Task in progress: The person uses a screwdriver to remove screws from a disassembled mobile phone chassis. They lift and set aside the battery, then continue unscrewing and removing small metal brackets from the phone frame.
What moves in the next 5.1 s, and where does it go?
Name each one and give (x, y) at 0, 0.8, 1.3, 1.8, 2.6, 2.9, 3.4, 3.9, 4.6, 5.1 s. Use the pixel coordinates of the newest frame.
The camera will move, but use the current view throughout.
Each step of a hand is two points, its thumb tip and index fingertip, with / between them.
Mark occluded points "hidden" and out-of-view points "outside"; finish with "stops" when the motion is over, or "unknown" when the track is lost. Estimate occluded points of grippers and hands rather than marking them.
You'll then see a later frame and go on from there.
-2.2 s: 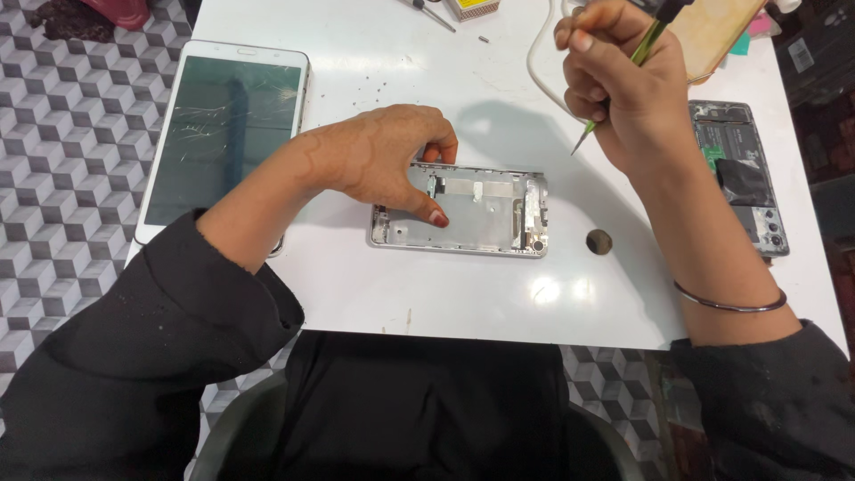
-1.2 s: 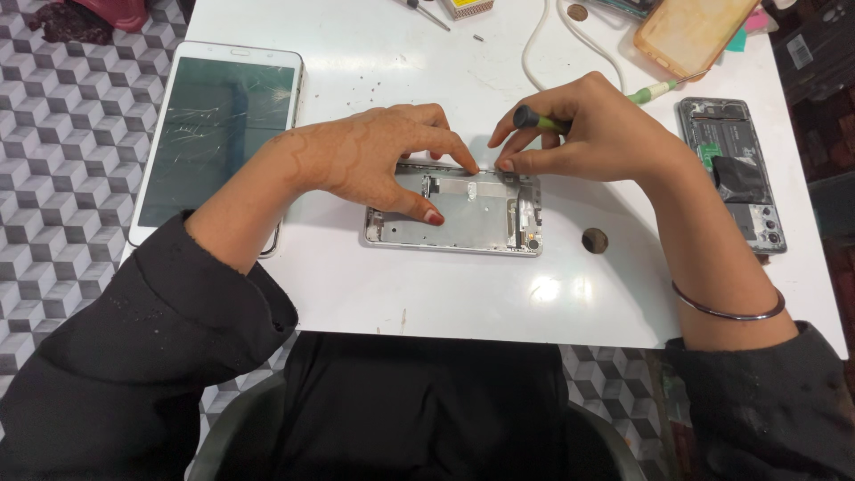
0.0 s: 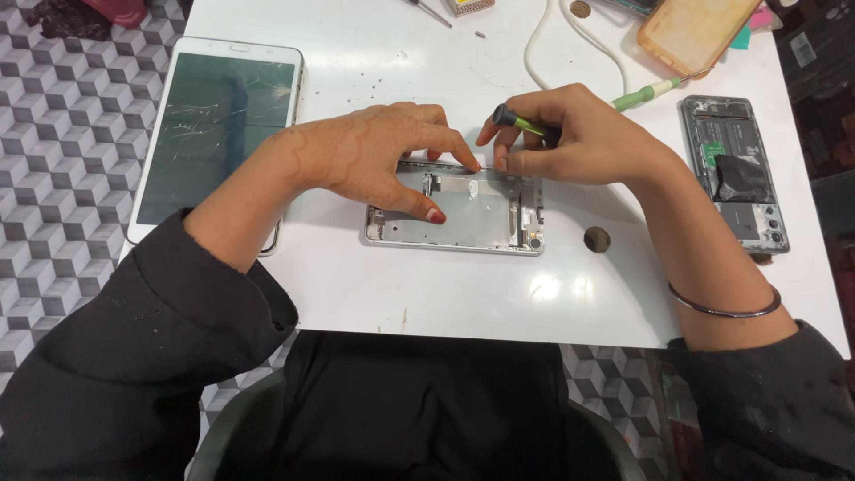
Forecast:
green and black precision screwdriver: (530, 127) (527, 128) (528, 127) (527, 127) (531, 128) (527, 110) (561, 70) (552, 86) (540, 102) (530, 113)
left hand: (438, 229)/(470, 173) (439, 229)/(469, 172) (440, 229)/(470, 172) (442, 229)/(471, 173) (440, 230)/(472, 174) (444, 231)/(472, 176) (446, 239)/(476, 181) (446, 239)/(475, 182) (448, 240)/(480, 183) (457, 243)/(481, 180)
right hand: (506, 166)/(486, 146) (511, 169)/(489, 149) (508, 164)/(486, 144) (506, 169)/(489, 148) (510, 168)/(489, 146) (505, 121)/(492, 126) (569, 46)/(601, 12) (551, 73)/(587, 30) (531, 92)/(579, 52) (518, 138)/(560, 59)

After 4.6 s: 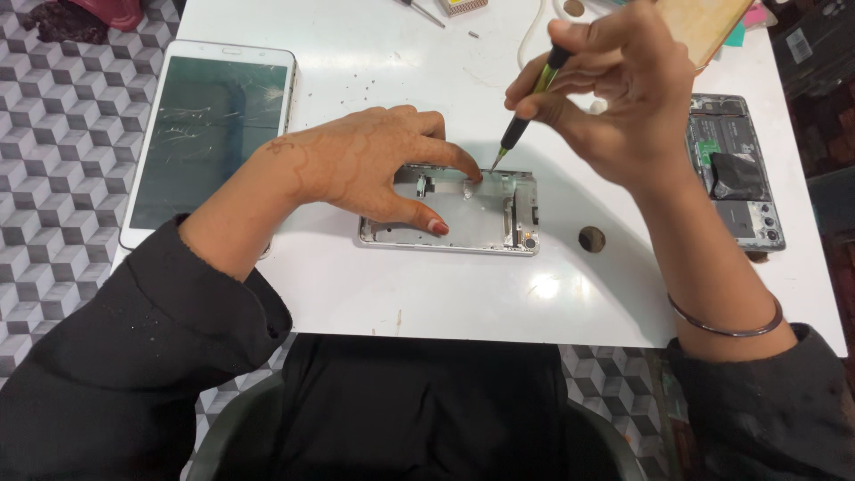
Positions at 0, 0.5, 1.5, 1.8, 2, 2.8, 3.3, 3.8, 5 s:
green and black precision screwdriver: (530, 103) (521, 113) (516, 124) (519, 113) (523, 122) (526, 122) (519, 120) (524, 112) (524, 108)
left hand: (441, 242)/(473, 184) (450, 245)/(474, 181) (447, 241)/(471, 186) (380, 71)/(391, 72) (356, 68)/(365, 75) (307, 73)/(327, 71) (307, 96)/(301, 98) (309, 94)/(305, 96) (321, 119)/(314, 94)
right hand: (522, 92)/(569, 52) (510, 138)/(550, 59) (519, 148)/(546, 91) (508, 144)/(552, 81) (497, 141)/(546, 68) (493, 144)/(562, 62) (521, 131)/(554, 74) (500, 132)/(560, 52) (518, 117)/(563, 47)

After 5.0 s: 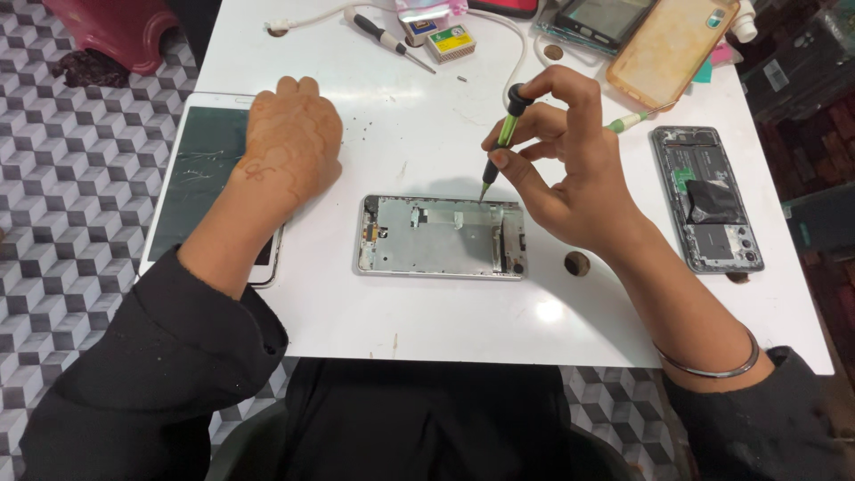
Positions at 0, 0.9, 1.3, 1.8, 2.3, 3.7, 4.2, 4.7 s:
green and black precision screwdriver: (502, 142) (513, 156) (515, 160) (502, 142) (494, 206) (479, 189) (468, 194) (472, 195)
left hand: (322, 154)/(315, 132) (361, 96)/(355, 83) (389, 135)/(391, 116) (442, 172)/(443, 126) (457, 195)/(444, 150) (429, 263)/(414, 189) (430, 266)/(418, 202) (428, 269)/(418, 202)
right hand: (499, 149)/(532, 88) (503, 153)/(554, 118) (498, 158)/(556, 124) (511, 159)/(512, 92) (484, 193)/(465, 190) (477, 203)/(473, 187) (469, 211)/(460, 189) (470, 209)/(459, 189)

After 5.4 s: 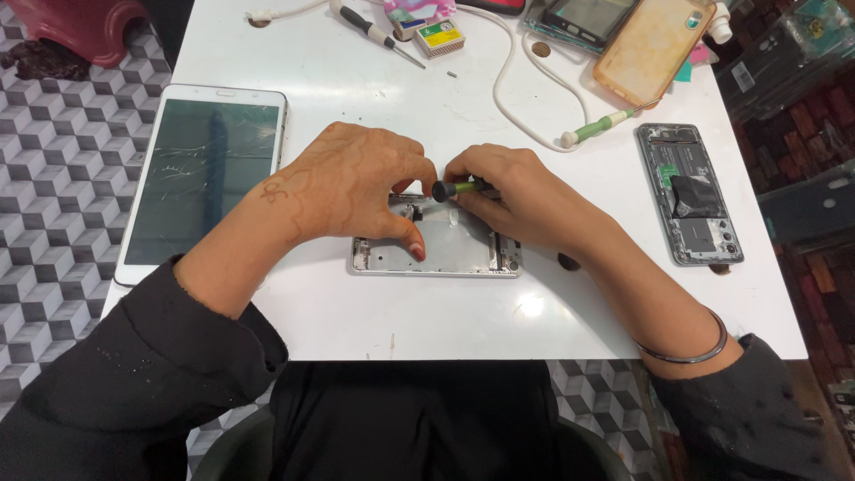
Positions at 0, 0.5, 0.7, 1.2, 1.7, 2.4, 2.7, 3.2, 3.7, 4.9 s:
green and black precision screwdriver: (465, 187) (470, 181) (486, 150) (515, 117) (518, 113) (519, 103) (518, 101) (525, 98) (503, 111) (510, 109)
left hand: (425, 266)/(424, 198) (421, 264)/(441, 205) (423, 260)/(444, 203) (412, 212)/(444, 217) (434, 227)/(441, 215) (442, 232)/(446, 213) (446, 234)/(444, 218) (443, 240)/(447, 215) (440, 241)/(442, 216) (435, 238)/(434, 214)
right hand: (457, 201)/(451, 178) (464, 193)/(455, 171) (481, 162)/(477, 157) (486, 124)/(509, 88) (496, 117)/(567, 50) (501, 139)/(561, 47) (480, 136)/(562, 40) (497, 127)/(573, 32) (482, 147)/(538, 42) (482, 148)/(549, 50)

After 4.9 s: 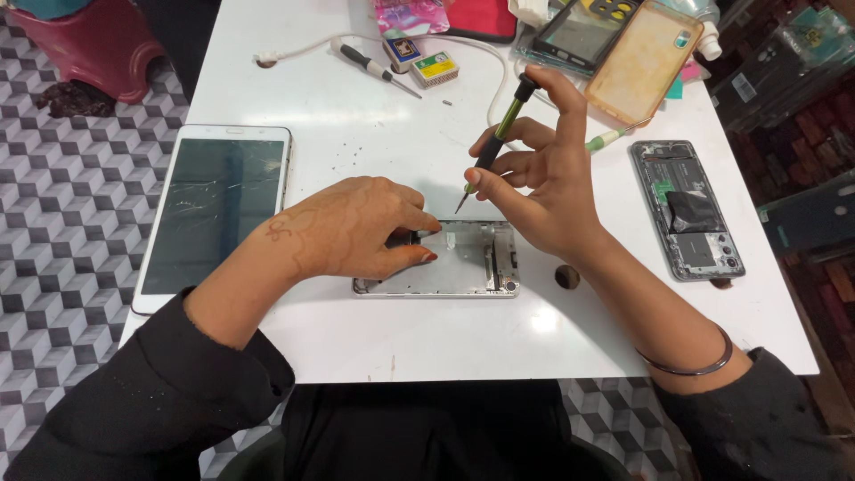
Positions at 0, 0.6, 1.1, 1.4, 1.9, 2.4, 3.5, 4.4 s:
green and black precision screwdriver: (498, 136) (479, 154) (476, 155) (470, 166) (473, 174) (479, 168) (470, 182) (470, 177)
left hand: (431, 261)/(430, 237) (430, 261)/(433, 237) (427, 264)/(432, 236) (429, 263)/(429, 239) (424, 260)/(428, 238) (424, 263)/(428, 239) (418, 315)/(425, 237) (423, 316)/(437, 230)
right hand: (473, 174)/(533, 81) (458, 191)/(500, 94) (455, 193)/(497, 95) (461, 202)/(489, 128) (456, 203)/(490, 141) (482, 178)/(513, 134) (469, 207)/(499, 158) (477, 192)/(498, 150)

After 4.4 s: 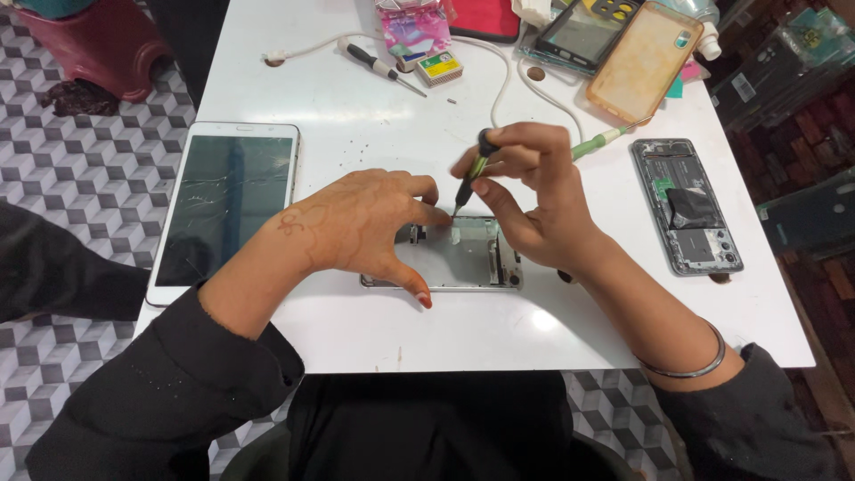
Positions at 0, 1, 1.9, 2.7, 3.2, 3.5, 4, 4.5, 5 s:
left hand: (425, 311)/(439, 226) (332, 145)/(347, 153) (321, 145)/(362, 141) (328, 153)/(368, 150) (335, 152)/(370, 151) (372, 164)/(379, 163) (376, 164)/(369, 165) (367, 153)/(369, 149) (400, 146)/(373, 156)
right hand: (479, 188)/(500, 145) (462, 204)/(504, 146) (458, 204)/(497, 137) (457, 203)/(490, 136) (460, 195)/(491, 132) (460, 191)/(491, 128) (462, 195)/(492, 130) (465, 189)/(491, 130) (468, 189)/(490, 129)

